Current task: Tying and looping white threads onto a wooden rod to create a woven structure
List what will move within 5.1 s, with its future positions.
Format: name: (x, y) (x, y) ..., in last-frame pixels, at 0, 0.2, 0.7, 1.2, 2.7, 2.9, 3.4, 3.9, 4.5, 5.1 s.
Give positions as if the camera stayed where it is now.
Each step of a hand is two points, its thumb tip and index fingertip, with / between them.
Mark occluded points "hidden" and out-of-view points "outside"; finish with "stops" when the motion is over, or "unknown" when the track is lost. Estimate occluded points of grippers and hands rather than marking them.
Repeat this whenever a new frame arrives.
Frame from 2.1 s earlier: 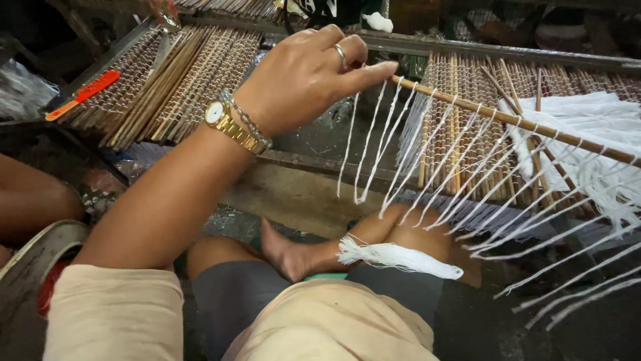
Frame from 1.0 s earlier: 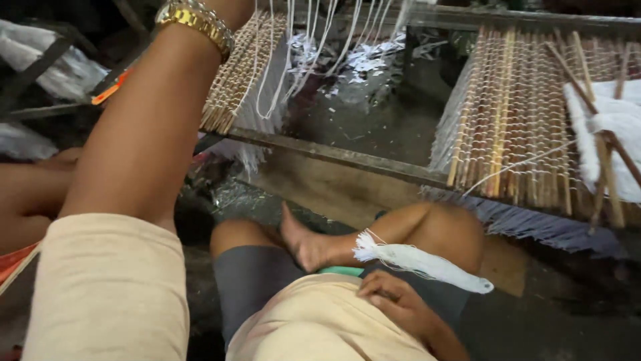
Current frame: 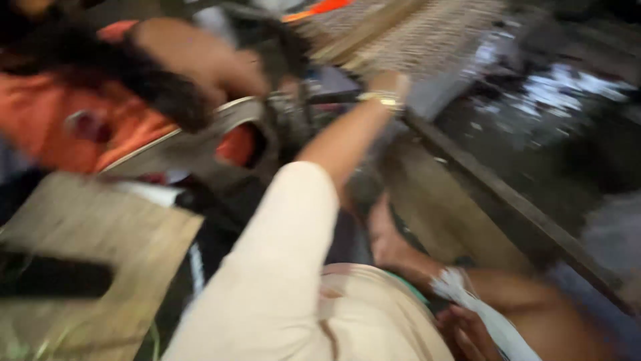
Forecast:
wooden rod with hanging white threads: (481, 48) (466, 57) (429, 72) (431, 65) hidden hidden hidden hidden hidden hidden
left hand: (403, 85)/(399, 91) (404, 89)/(400, 98) (398, 83)/(395, 87) (403, 82)/(400, 85) (415, 158)/(416, 148) (385, 200)/(379, 183) (390, 203)/(386, 195) (388, 202)/(386, 192) (446, 214)/(464, 200) (458, 231)/(465, 218)
right hand: (428, 305)/(428, 271) (379, 196)/(364, 198) (445, 328)/(439, 310) (451, 330)/(444, 310) (397, 204)/(399, 192) (429, 230)/(416, 230) (417, 226)/(412, 221) (429, 232)/(425, 213) (570, 244)/(525, 179) (579, 278)/(528, 201)

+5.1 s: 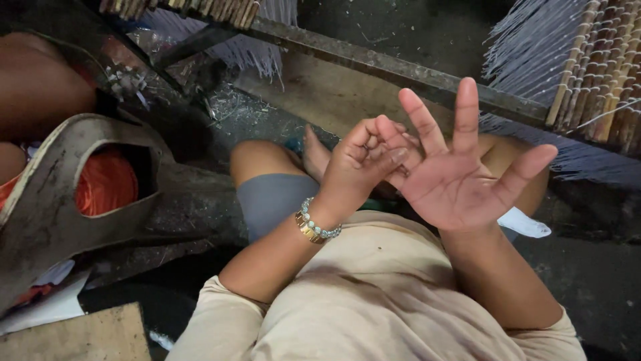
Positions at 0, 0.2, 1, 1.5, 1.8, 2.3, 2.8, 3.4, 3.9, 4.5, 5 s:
bundle of white threads: (519, 223) (519, 223) (519, 223) (471, 203) (487, 203) (443, 205) (420, 204) (430, 199) (361, 180) (388, 157) (303, 100)
wooden rod: hidden hidden hidden hidden hidden hidden hidden outside (378, 109) (415, 33) (410, 141)
left hand: (402, 153)/(401, 132) (390, 144)/(402, 132) (403, 166)/(411, 136) (377, 159)/(386, 144) (384, 163)/(396, 153) (384, 158)/(398, 145) outside outside/(100, 0) (294, 100)/(313, 114) (410, 166)/(434, 115) (306, 83)/(317, 63)
right hand: (551, 151)/(465, 86) (556, 150)/(471, 84) (581, 199)/(527, 145) (543, 228)/(536, 223) (569, 223)/(560, 207) (517, 211)/(511, 205) (503, 200)/(487, 186) (496, 196)/(480, 181) (438, 184)/(426, 165) (435, 142)/(423, 128) (405, 209)/(409, 204)

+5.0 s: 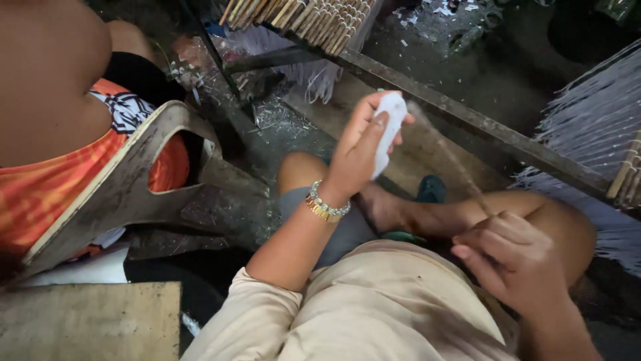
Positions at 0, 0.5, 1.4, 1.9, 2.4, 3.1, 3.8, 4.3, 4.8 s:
bundle of white threads: (387, 130) (388, 130) (446, 169) (477, 190) (492, 215) (524, 191) (517, 201) (518, 197) (521, 192)
wooden rod: (471, 186) (466, 199) (444, 188) (476, 151) (576, 221) (530, 157) (518, 158) (516, 153) (515, 148)
right hand: (456, 247)/(459, 243) (441, 249)/(446, 246) (524, 247)/(507, 232) (575, 207)/(577, 199) (496, 192)/(511, 166) (580, 184)/(574, 180) (556, 187)/(556, 186) (562, 185)/(561, 185) (559, 184)/(564, 183)

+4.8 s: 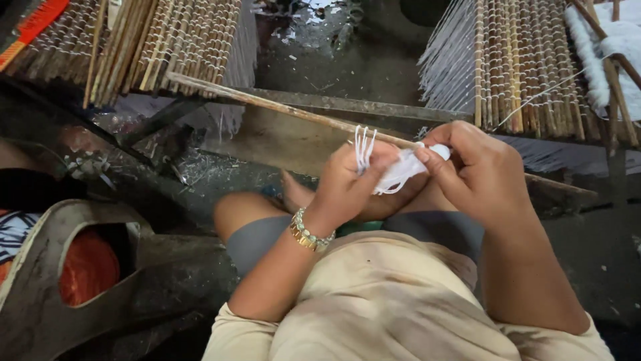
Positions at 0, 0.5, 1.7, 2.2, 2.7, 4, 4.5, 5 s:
bundle of white threads: (403, 169) (414, 168) (429, 164) (444, 149) (458, 136) (404, 165) (410, 158) (410, 162)
wooden rod: (383, 136) (413, 130) (413, 123) (425, 89) (436, 58) (350, 104) (345, 103) (352, 103)
left hand: (389, 158)/(397, 159) (328, 128)/(343, 138) (279, 106)/(288, 108) (291, 119)/(305, 137) (375, 140)/(382, 148) (395, 141)/(396, 135) (392, 140)/(390, 120) (377, 132)/(382, 126)
right hand: (424, 153)/(429, 149) (451, 142)/(457, 140) (464, 136)/(468, 137) unknown

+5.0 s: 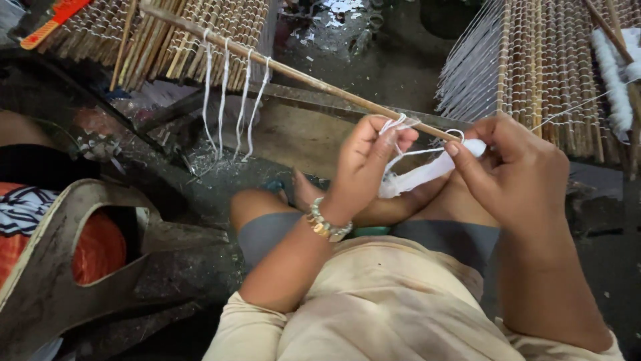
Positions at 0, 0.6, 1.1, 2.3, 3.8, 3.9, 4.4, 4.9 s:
bundle of white threads: (429, 170) (415, 177) (422, 172) (410, 153) (501, 138) (481, 146) (443, 177) (441, 174)
wooden rod: (376, 107) (376, 107) (385, 103) (357, 91) (467, 33) (449, 71) (375, 100) (364, 100)
left hand: (399, 138)/(404, 133) (373, 128)/(379, 124) (351, 113)/(361, 115) (364, 111)/(370, 131) (345, 155)/(353, 154) (408, 147)/(421, 143) (449, 168)/(448, 151) (437, 153)/(439, 125)
right hand: (453, 145)/(468, 144) (466, 141)/(445, 121) (473, 141)/(455, 122) (444, 133)/(420, 108) (577, 71)/(565, 67) (534, 109)/(535, 90) (503, 148)/(477, 137) (483, 144)/(479, 142)

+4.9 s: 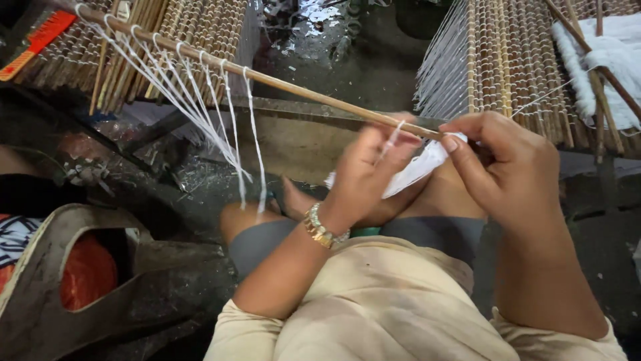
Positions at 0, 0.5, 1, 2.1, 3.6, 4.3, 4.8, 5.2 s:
bundle of white threads: (416, 168) (420, 166) (410, 169) (418, 173) (461, 142) (422, 169) (413, 184) (415, 172)
wooden rod: (335, 103) (327, 101) (317, 103) (333, 101) (419, 26) (322, 94) (318, 91) (304, 93)
left hand: (409, 148)/(410, 122) (396, 139)/(400, 140) (401, 142)/(415, 145) (383, 139)/(377, 133) (285, 150)/(300, 163) (410, 128)/(421, 117) (422, 156)/(417, 140) (386, 137)/(394, 125)
right hand: (450, 136)/(448, 135) (444, 136)/(446, 138) (451, 132)/(434, 136) (453, 137)/(464, 133) (541, 63)/(547, 79) (479, 131)/(466, 124) (453, 138)/(453, 135) (458, 136)/(457, 136)

